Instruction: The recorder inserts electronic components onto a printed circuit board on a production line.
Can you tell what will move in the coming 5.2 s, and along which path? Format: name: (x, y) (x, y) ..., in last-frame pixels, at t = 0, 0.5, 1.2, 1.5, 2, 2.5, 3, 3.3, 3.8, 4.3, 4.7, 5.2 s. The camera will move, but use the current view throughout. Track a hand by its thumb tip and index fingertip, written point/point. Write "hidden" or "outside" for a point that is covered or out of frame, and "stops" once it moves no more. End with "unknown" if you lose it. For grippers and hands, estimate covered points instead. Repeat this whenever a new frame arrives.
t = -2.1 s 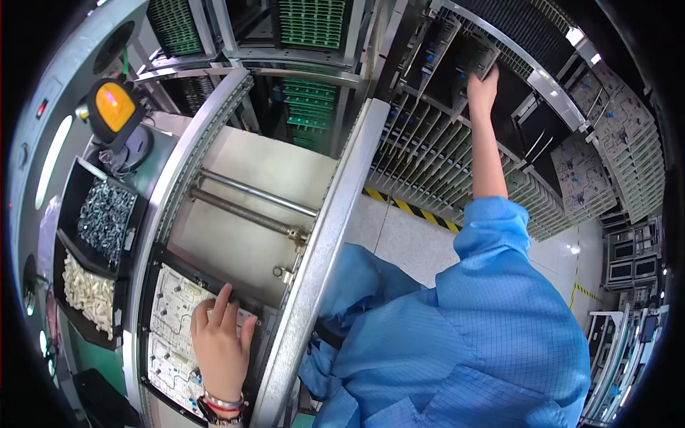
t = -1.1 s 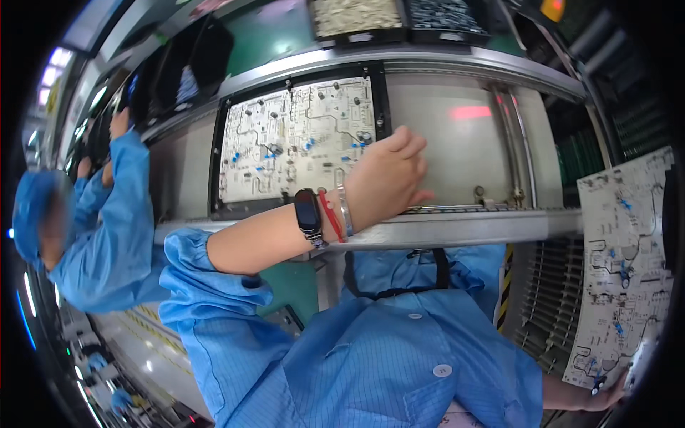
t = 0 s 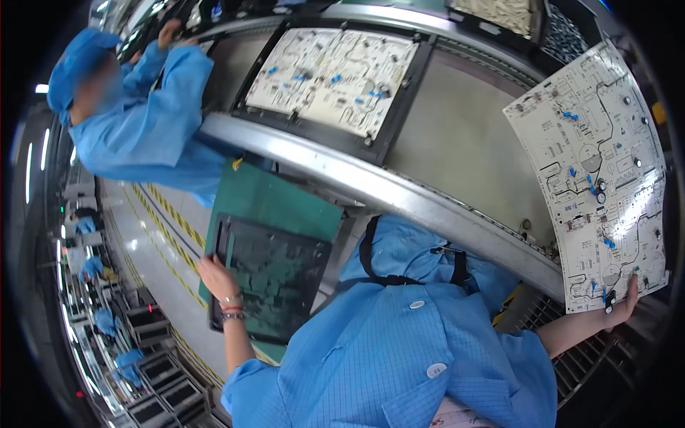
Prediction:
white printed circuit board: (594, 182) (603, 218) (584, 231) (481, 208) (476, 202) (479, 190) (527, 166) (538, 163) (542, 168) stops
black board carrier tray: (268, 280) (330, 240) (486, 176) (474, 143) (475, 148) (465, 189) (512, 174) (525, 170) (521, 177) stops
left hand: (215, 256)/(211, 258) (271, 242)/(250, 211) (476, 71)/(480, 56) (358, 99)/(360, 86) (389, 147)/(380, 122) (396, 148)/(386, 121) (468, 107)/(459, 86) (491, 108)/(478, 88) (488, 108)/(484, 69) (461, 193)/(475, 182) (458, 183)/(479, 182) (482, 99)/(496, 88)
right hand: (633, 289)/(637, 267) (618, 314)/(622, 302) (603, 333)/(606, 320) (567, 250)/(568, 212) (539, 239)/(543, 215) (546, 222)/(585, 199) (579, 183)/(594, 165) (579, 182)/(589, 165) (582, 181)/(603, 165) (524, 230)/(521, 215) (560, 219)/(560, 202) (561, 243)/(558, 233)

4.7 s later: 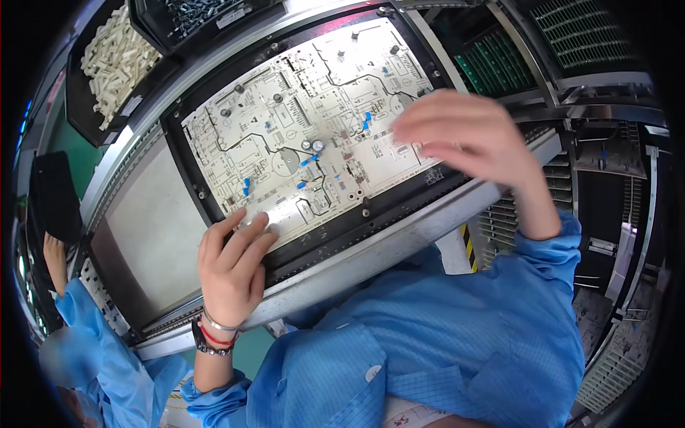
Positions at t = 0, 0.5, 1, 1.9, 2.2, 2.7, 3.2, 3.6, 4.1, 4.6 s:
left hand: (256, 265)/(271, 237) (186, 137)/(181, 105) (198, 135)/(191, 124) outside outside (262, 411)/outside (160, 51)/(161, 42) (141, 45)/(144, 41) (160, 130)/(152, 103) (230, 163)/(229, 141)
right hand: (422, 158)/(397, 140) (456, 158)/(440, 155) (310, 56)/(292, 42) (407, 25)/(416, 21) (393, 30)/(403, 27) outside outside (264, 138)/(259, 135) (299, 219)/(290, 219) (270, 69)/(257, 61)

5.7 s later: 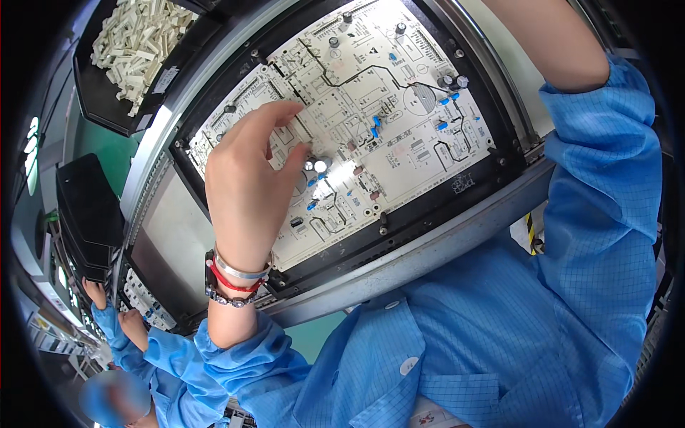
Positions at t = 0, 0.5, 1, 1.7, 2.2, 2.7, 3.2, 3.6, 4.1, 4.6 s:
white plastic connector: hidden hidden hidden (201, 22) (360, 24) hidden hidden hidden hidden hidden
left hand: (296, 150)/(294, 111) (295, 147)/(294, 122) (155, 48)/(154, 36) (183, 44)/(186, 19) (373, 35)/(366, 9) (414, 74)/(409, 43) (408, 75)/(409, 37) (407, 75)/(412, 34) (409, 72)/(409, 52) (392, 134)/(364, 116)
right hand: outside outside (431, 150)/(413, 142) (424, 148)/(414, 138) (450, 67)/(437, 53) (527, 35)/(524, 23) (507, 42)/(504, 26) (528, 41)/(526, 42) (513, 28)/(506, 20) outside

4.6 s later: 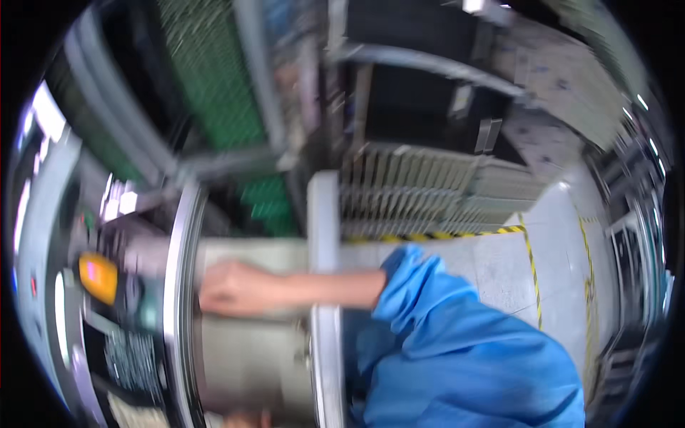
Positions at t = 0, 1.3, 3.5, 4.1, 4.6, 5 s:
white printed circuit board: hidden hidden (202, 251) (187, 225) (173, 262) (163, 255)
left hand: (269, 418)/(257, 416) (336, 359)/(304, 328) (409, 316)/(402, 310) (413, 313)/(406, 308) stops

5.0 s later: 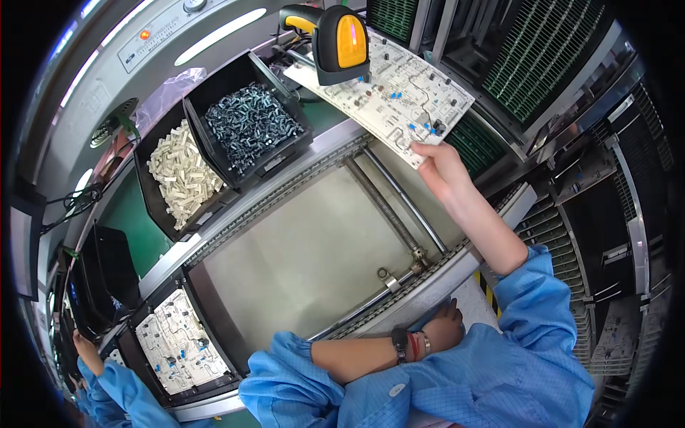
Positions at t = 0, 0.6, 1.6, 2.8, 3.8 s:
white printed circuit board: (391, 94) (423, 96) (372, 83) (370, 88) (477, 155)
left hand: (453, 335)/(450, 326) (453, 339)/(449, 328) (455, 339)/(454, 331) (452, 343)/(453, 336) (434, 345)/(433, 341)
right hand: (411, 141)/(410, 121) (439, 135)/(437, 122) (354, 109)/(358, 97) (363, 118)/(352, 108) (482, 234)/(478, 197)

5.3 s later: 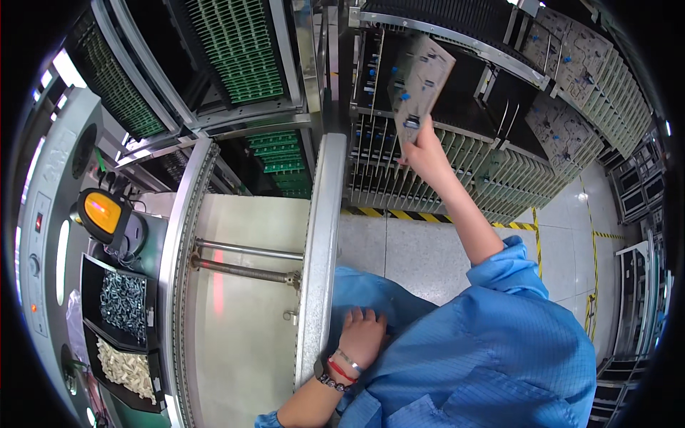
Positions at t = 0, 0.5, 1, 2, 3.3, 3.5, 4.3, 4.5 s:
white printed circuit board: (420, 88) (393, 70) (391, 63) (389, 61) (404, 67) stops
white printed circuit board: hidden hidden hidden hidden (636, 135) (638, 136) (660, 206) (656, 205)
left hand: (382, 334)/(380, 316) (372, 330)/(380, 314) (370, 340)/(373, 318) (367, 335)/(375, 311) (367, 316)/(367, 295) (366, 316)/(366, 294) (378, 318)/(374, 296) (384, 320)/(380, 299)
right hand: (407, 141)/(412, 106) (387, 113)/(395, 85) (381, 115)/(386, 94) (375, 112)/(387, 95) (635, 136)/(633, 132) (638, 139)/(637, 137) (657, 259)/(659, 250) (643, 268)/(647, 254)

